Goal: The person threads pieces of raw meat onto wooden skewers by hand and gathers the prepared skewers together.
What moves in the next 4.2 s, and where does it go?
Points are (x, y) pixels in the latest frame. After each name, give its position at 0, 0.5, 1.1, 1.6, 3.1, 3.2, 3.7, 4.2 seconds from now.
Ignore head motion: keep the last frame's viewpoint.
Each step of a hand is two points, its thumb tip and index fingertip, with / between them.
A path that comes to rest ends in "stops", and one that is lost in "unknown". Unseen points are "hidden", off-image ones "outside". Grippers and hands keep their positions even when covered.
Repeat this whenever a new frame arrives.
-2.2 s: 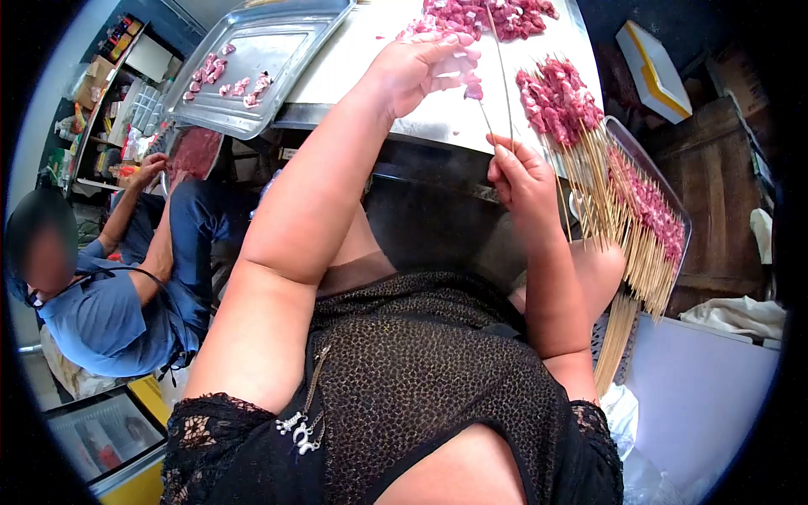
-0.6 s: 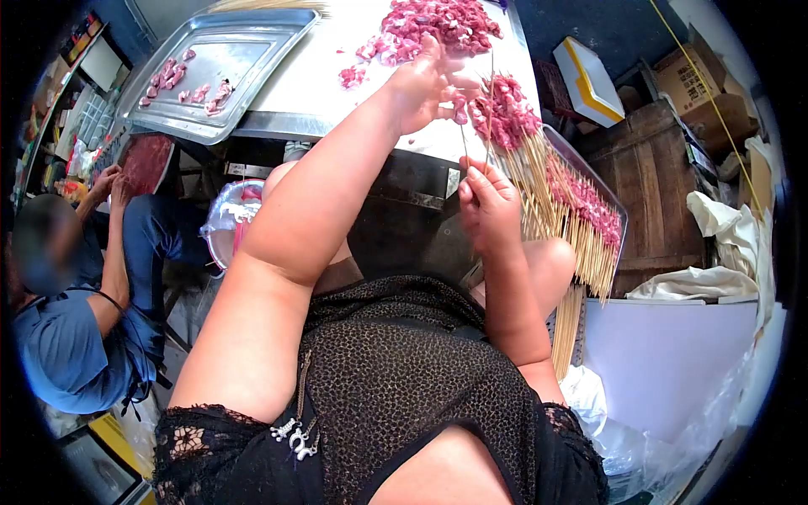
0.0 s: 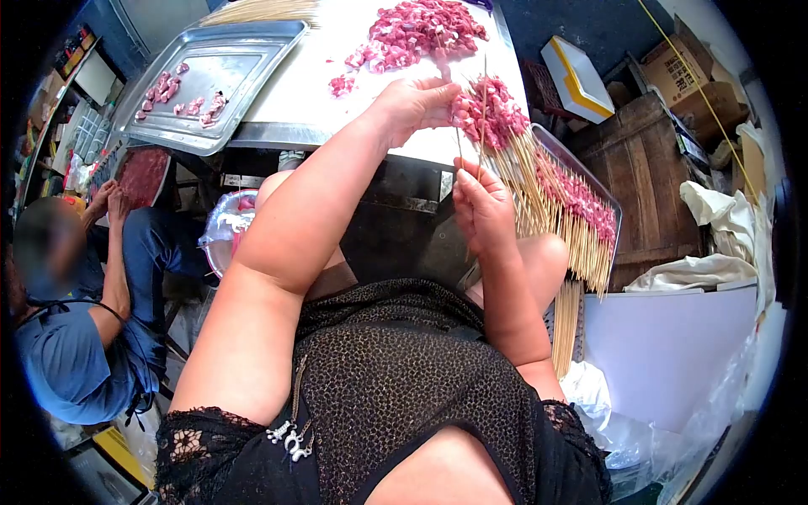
wooden skewer with meat: (456, 122) (456, 124) (507, 126) hidden hidden hidden hidden hidden
wooden skewer with meat: (484, 116) (484, 116) (520, 120) (434, 121) (407, 109) (406, 108) (408, 107) (408, 119)
piece of raw meat: hidden hidden hidden (339, 79) (377, 59) (378, 59) (378, 58) (377, 69)
left hand: (457, 87)/(462, 91) (462, 92)/(465, 89) (332, 45)/(330, 44) (332, 75)/(333, 68) (373, 58)/(388, 61) (376, 56)/(391, 61) (374, 55)/(383, 60) (382, 61)/(390, 67)
right hand: (467, 172)/(455, 164) (469, 175)/(456, 165) (519, 161)/(519, 146) (441, 162)/(431, 153) (442, 166)/(435, 151) (441, 166)/(434, 151) (445, 166)/(438, 150) (451, 165)/(446, 153)

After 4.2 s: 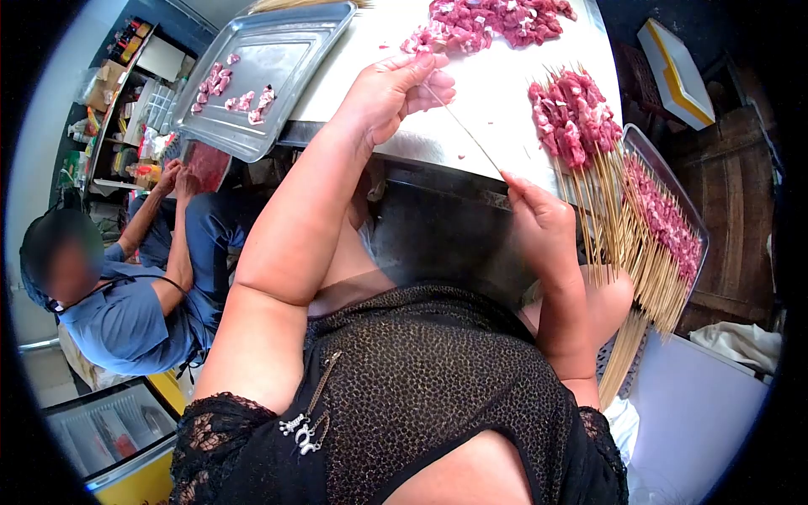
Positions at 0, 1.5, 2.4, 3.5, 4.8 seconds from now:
wooden skewer with meat: (465, 129) (454, 124) (457, 121) (488, 107) (486, 125)
piece of raw meat: (423, 66) (432, 56) (420, 66) (493, 122) (489, 133)
left hand: (427, 57)/(441, 61) (424, 51)/(445, 58) (408, 49)/(431, 51) (404, 64)/(403, 59) (436, 52)/(448, 60)
right hand: (513, 193)/(509, 175) (485, 194)/(469, 176) (489, 190)/(485, 170) (507, 176)/(501, 155) (508, 187)/(501, 167)

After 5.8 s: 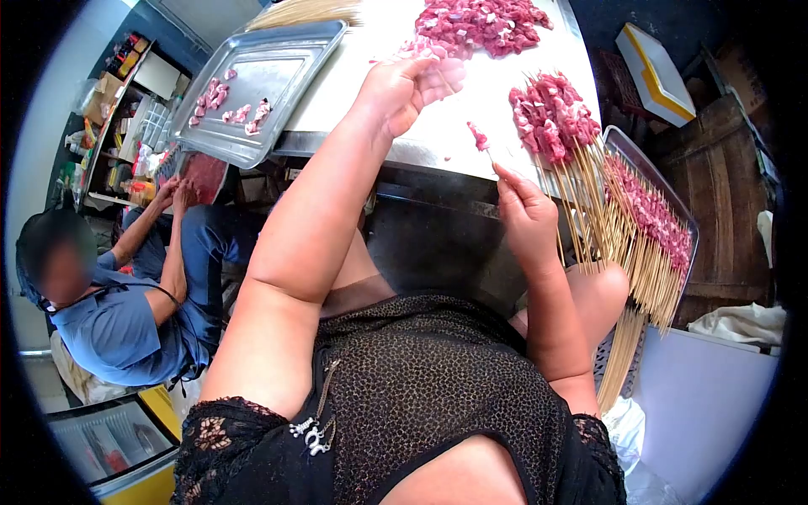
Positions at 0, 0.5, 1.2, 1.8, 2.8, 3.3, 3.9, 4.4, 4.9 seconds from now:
wooden skewer with meat: (472, 126) (469, 120) (499, 96) (500, 111) (467, 118) (467, 118) (478, 116) (458, 119) (459, 119)
piece of raw meat: (480, 139) (478, 135) (503, 119) (505, 130) (476, 138) (478, 138) (484, 131) (469, 139) (471, 139)
piece of raw meat: (436, 56) (449, 60) (498, 87) (499, 98) (460, 105) (461, 105) (475, 109) (451, 105) (453, 105)
piece of raw meat: hidden hidden hidden (439, 74) (423, 48) (423, 48) (444, 62) (423, 43) (419, 38)
left hand: (424, 55)/(443, 59) (439, 62)/(457, 63) (416, 35)/(418, 25) (437, 81)/(434, 79) (422, 45)/(438, 50) (424, 48)/(440, 48) (450, 62)/(467, 66) (404, 33)/(436, 44) (403, 35)/(430, 38)
right hand: (500, 186)/(494, 170) (497, 183)/(490, 166) (512, 172)/(504, 153) (515, 182)/(507, 162) (496, 185)/(489, 168) (498, 185)/(493, 166) (501, 180)/(491, 163) (493, 187)/(485, 169) (494, 187)/(485, 169)

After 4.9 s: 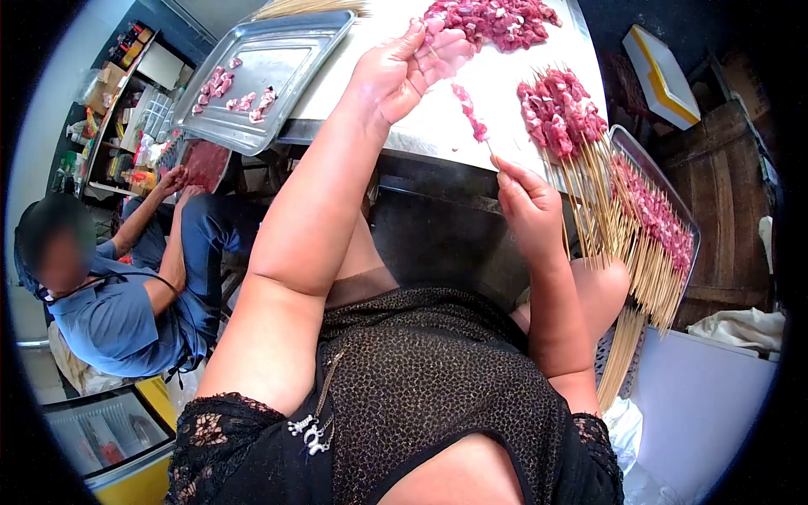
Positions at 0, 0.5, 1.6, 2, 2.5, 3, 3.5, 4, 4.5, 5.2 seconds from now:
wooden skewer with meat: (468, 110) (472, 110) (469, 105) (482, 106) (580, 74) hidden hidden hidden hidden hidden
bunch of meat skewers: (573, 145) (573, 145) (573, 145) (573, 145) (573, 145) (578, 141) (608, 147) (642, 212) stops
left hand: (414, 23)/(441, 28) (431, 30)/(451, 35) (457, 51)/(473, 59) (466, 35)/(501, 60) (429, 26)/(457, 36) (477, 61)/(490, 60) (506, 77)/(517, 74) unknown
right hand: (502, 179)/(493, 161) (501, 175)/(494, 157) (496, 177)/(490, 158) (500, 188)/(494, 167) (600, 184)/(601, 159) (604, 213)/(631, 160) (622, 223)/(625, 203) (629, 242)/(641, 248) (617, 371)/(619, 370) (616, 388)/(608, 390)

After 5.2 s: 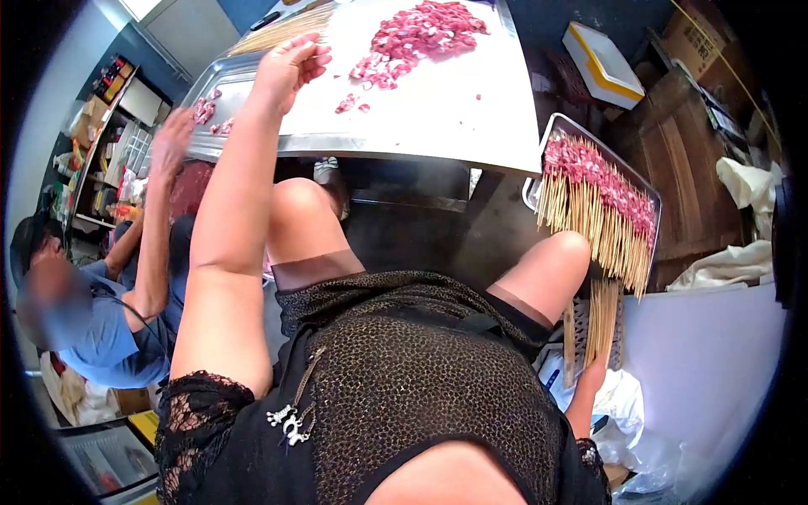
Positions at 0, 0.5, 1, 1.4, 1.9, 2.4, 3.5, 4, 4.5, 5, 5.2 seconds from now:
bundle of bare wooden skewers: (603, 328) (681, 271) (580, 109) (574, 104) (554, 109) (542, 117) (528, 125) (511, 122) (493, 121) stops
wooden skewer with meat: hidden hidden (560, 71) (546, 72) (528, 78) (507, 85) (488, 98) (474, 101) (451, 107) stops
handful of raw meat chunks: hidden hidden (454, 25) (455, 49) (438, 91) (403, 93) stops
left hand: (310, 42)/(319, 36) (382, 50)/(385, 45) (471, 48)/(468, 18) (466, 52)/(461, 44) (440, 114)/(441, 77) (413, 58)/(415, 46) (399, 66)/(403, 60) (425, 111)/(421, 109) (407, 56)/(419, 61) (416, 57)/(430, 62) (422, 60)/(434, 64)
right hand: (601, 356)/(595, 361) (661, 282)/(658, 279) (554, 117)/(557, 118) (545, 118)/(551, 116) (532, 116)/(533, 114) (519, 131)/(511, 127) (505, 142)/(497, 134) (493, 143)/(486, 138) (477, 148)/(469, 142) stops

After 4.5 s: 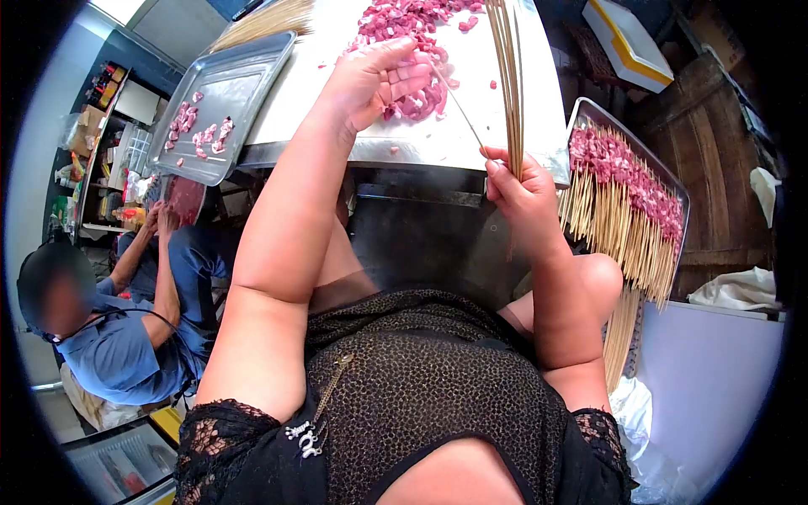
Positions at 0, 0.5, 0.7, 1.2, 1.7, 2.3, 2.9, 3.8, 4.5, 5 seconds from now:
wooden skewer with meat: (460, 109) (453, 107) (453, 108) (466, 105) (469, 98) (450, 101) (445, 102) (451, 105) stops
piece of raw meat: (418, 52) (417, 46) (421, 51) (460, 82) (478, 110) (459, 113) stops
left hand: (398, 43)/(415, 48) (410, 43)/(429, 49) (418, 47)/(435, 51) (457, 80)/(470, 85) (332, 102)/(328, 101) (327, 53)/(338, 56) (348, 85)/(348, 78) (385, 64)/(389, 30) (391, 51)/(399, 35) (359, 95)/(372, 55)
right hand: (493, 164)/(483, 154) (490, 164)/(481, 154) (491, 164)/(481, 153) (490, 157)/(483, 144) (497, 158)/(490, 144) (482, 157)/(474, 145) stops

